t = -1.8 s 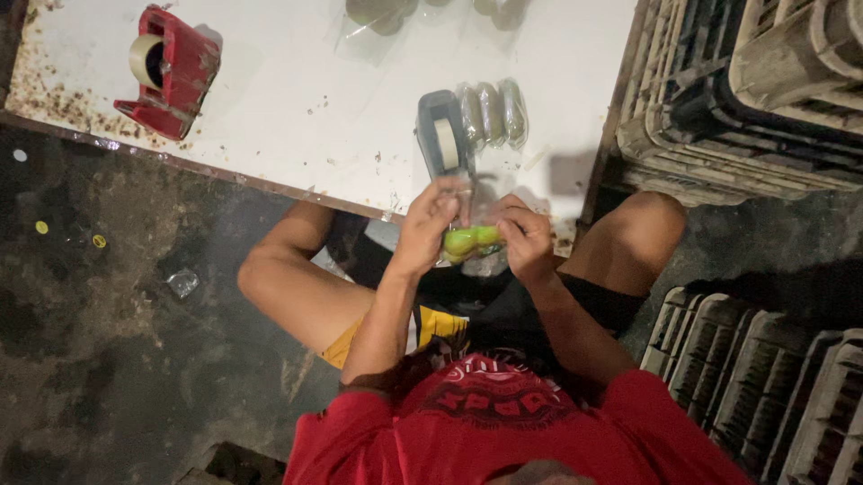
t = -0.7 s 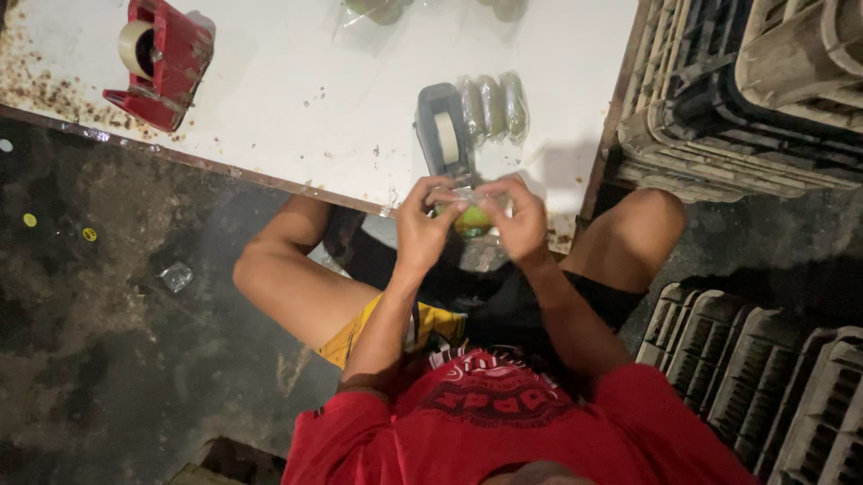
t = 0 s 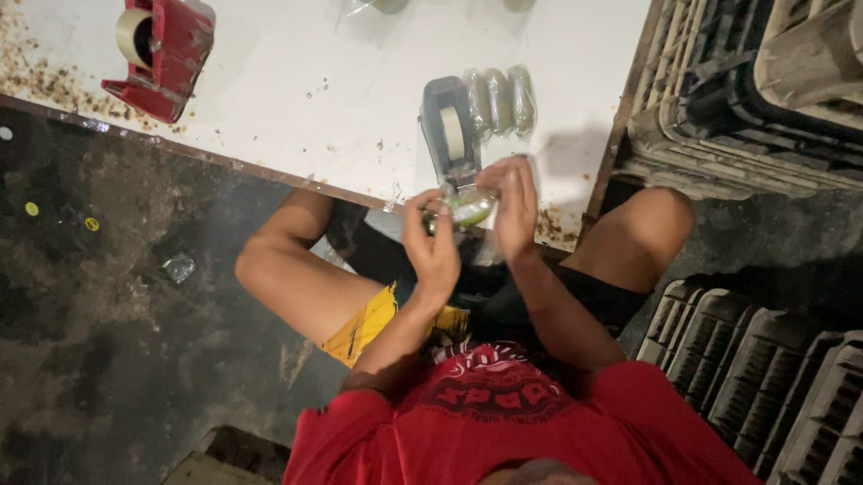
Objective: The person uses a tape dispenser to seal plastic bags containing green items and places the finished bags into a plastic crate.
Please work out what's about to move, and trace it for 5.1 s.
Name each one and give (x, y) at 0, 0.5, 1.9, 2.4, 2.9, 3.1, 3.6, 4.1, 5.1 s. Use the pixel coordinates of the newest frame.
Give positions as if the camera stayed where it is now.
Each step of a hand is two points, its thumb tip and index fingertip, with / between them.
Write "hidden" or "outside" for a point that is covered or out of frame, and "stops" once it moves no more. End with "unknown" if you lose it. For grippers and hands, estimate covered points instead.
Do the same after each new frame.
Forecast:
clear bag of green slices: (461, 210) (414, 200) (452, 204) (441, 217) (583, 75) (537, 90) (531, 94) (536, 84) (536, 84)
clear bag of olive-green slices: hidden hidden hidden hidden hidden hidden outside (420, 149) (454, 222)
left hand: (442, 210)/(438, 195) (387, 201)/(382, 188) (431, 208)/(429, 203) (429, 218)/(423, 215) (483, 226)/(429, 179) (479, 196)/(430, 148) (361, 37)/outside (382, 96)/(405, 104) (435, 179)/(459, 184)
right hand: (512, 176)/(495, 175) (469, 203)/(475, 205) (456, 211)/(460, 208) (446, 247)/(450, 208) (579, 97)/(614, 65) (530, 76)/(533, 62) (501, 96)/(544, 60) (442, 160)/(446, 117) (473, 196)/(467, 188)

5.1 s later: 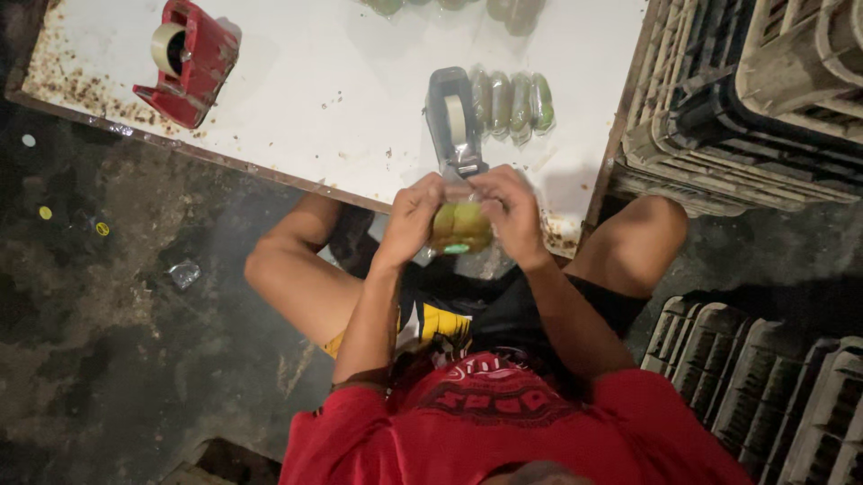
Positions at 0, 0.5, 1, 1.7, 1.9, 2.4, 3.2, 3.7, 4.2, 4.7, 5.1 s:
clear bag of olive-green slices: (460, 225) (461, 222) (460, 215) (458, 219) (453, 232) (409, 240) (452, 227) (619, 53) (574, 82) (568, 107) (568, 107)
clear bag of brownish-green slices: (516, 12) hidden hidden hidden hidden hidden hidden hidden outside (501, 158) (497, 237)
left hand: (444, 182)/(466, 190) (446, 172)/(451, 171) (456, 193)/(453, 176) (446, 201)/(438, 202) (438, 221)/(437, 212) (388, 234)/(384, 227) (448, 232)/(438, 198) (537, 9)/outside outside (519, 154)/(506, 107) (487, 194)/(498, 199)
right hand: (478, 203)/(473, 194) (476, 197)/(472, 196) (474, 192)/(469, 180) (469, 201)/(471, 199) (469, 210)/(475, 218) (457, 197)/(467, 198) (463, 222)/(461, 207) (604, 72)/(633, 27) (588, 64)/(620, 31) (557, 156)/(543, 131) (523, 193)/(528, 197)

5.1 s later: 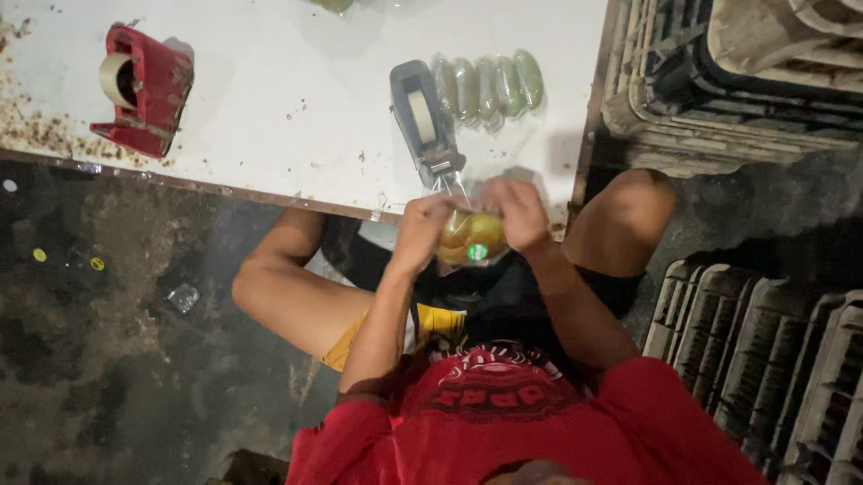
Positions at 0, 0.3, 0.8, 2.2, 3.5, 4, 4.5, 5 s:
clear bag of brownish-green slices: (471, 236) (463, 235) (444, 261) (428, 270) (443, 261) (453, 268) (455, 256) (456, 255)
left hand: (447, 197)/(461, 200) (458, 226)/(469, 216) (423, 224)/(453, 230) (436, 265)/(424, 239) (440, 252)/(434, 241) (432, 239)/(460, 242) (431, 212)/(441, 207) (438, 225)/(439, 213)
right hand: (484, 190)/(491, 193) (489, 187)/(490, 210) (470, 222)/(461, 216) (452, 252)/(449, 241) (490, 207)/(483, 230) (475, 228)/(473, 233) (479, 224)/(469, 228) (471, 230)/(467, 232)

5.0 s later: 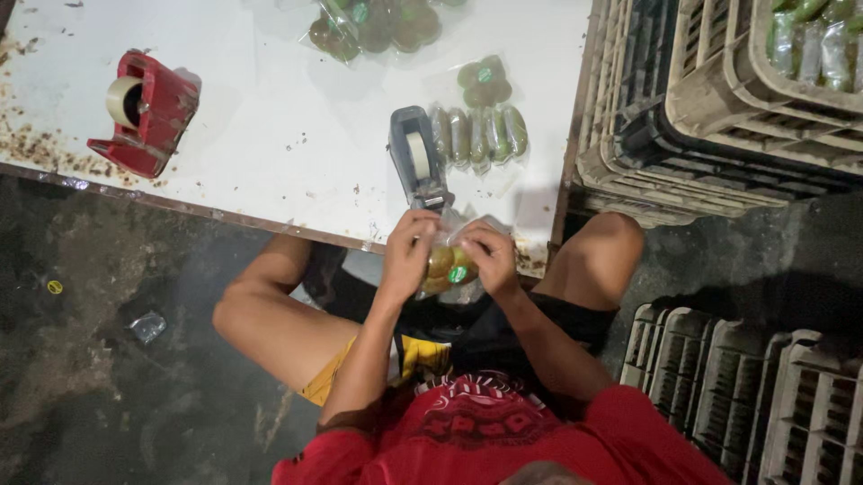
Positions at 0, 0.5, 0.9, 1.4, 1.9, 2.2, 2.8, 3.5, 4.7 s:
clear bag of green slices: (496, 135) (496, 135) (496, 135) (496, 135) (496, 135) (496, 135) (496, 135) (503, 113) hidden
clear bag of olive-green slices: (515, 131) (515, 131) (515, 131) (515, 131) (515, 131) (515, 131) (515, 131) (521, 109) hidden
clear bag of brownish-green slices: (449, 267) (452, 266) (442, 262) (435, 272) (379, 267) (388, 261) (403, 223) (539, 105) hidden
taped clear bag of green slices: (477, 139) (477, 139) (477, 139) (477, 139) (477, 139) (477, 139) (477, 139) (488, 120) hidden
taped clear bag of green slices: (458, 137) (458, 137) (458, 137) (458, 137) (458, 137) (458, 137) (458, 137) (471, 117) hidden
left hand: (435, 235)/(436, 225) (450, 241)/(445, 229) (441, 244)/(434, 228) (425, 254)/(424, 250) (369, 264)/(363, 250) (373, 257)/(364, 247) (402, 236)/(395, 230) (467, 146)/(468, 81) unknown
right hand: (464, 244)/(460, 246) (463, 241)/(460, 224) (458, 243)/(458, 237) (446, 245)/(452, 252) (427, 214)/(437, 215) (419, 252)/(422, 248) (427, 230)/(444, 201) (508, 115)/(535, 62) outside

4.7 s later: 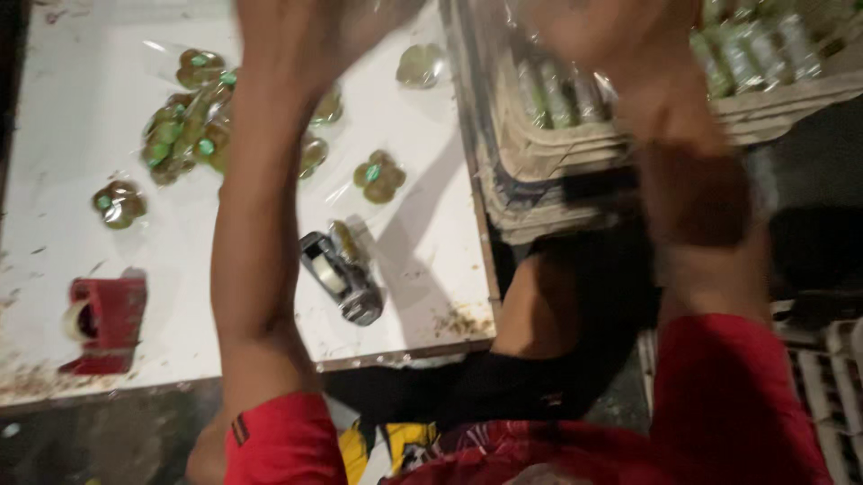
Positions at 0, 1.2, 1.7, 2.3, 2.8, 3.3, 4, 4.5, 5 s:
clear bag of bright green slices: hidden hidden hidden (226, 182) (390, 380) (434, 424) (413, 421) (419, 420) (411, 414)
pile of clear bags of green slices: (229, 124) (229, 124) (262, 172) (361, 202) stops

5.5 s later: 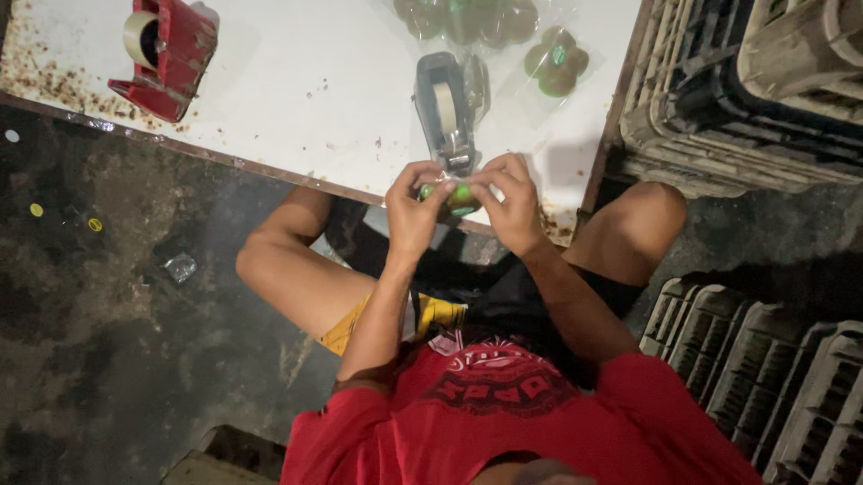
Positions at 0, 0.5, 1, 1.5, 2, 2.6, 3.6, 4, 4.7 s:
clear bag of bright green slices: (453, 197) (452, 214) (402, 210) (430, 204) (476, 128) (495, 75) stops
clear bag of green slices with sticker: (557, 61) (557, 61) (557, 61) (557, 61) (557, 61) (554, 93) (477, 241) (480, 245) (465, 229)
left hand: (450, 186)/(440, 168) (444, 206)/(442, 194) (391, 204)/(389, 200) (423, 201)/(422, 193) (483, 135)/(464, 107) (553, 131)/(543, 53) (464, 216)/(462, 216) (467, 207)/(473, 204) (461, 212)/(452, 192)
right hand: (474, 189)/(471, 181) (494, 188)/(488, 193) (457, 169)/(465, 171) (447, 199)/(448, 193) (502, 101)/(504, 80) (616, 88)/(598, 91) (490, 229)/(485, 227) (493, 209)/(491, 206) (481, 214)/(481, 207)

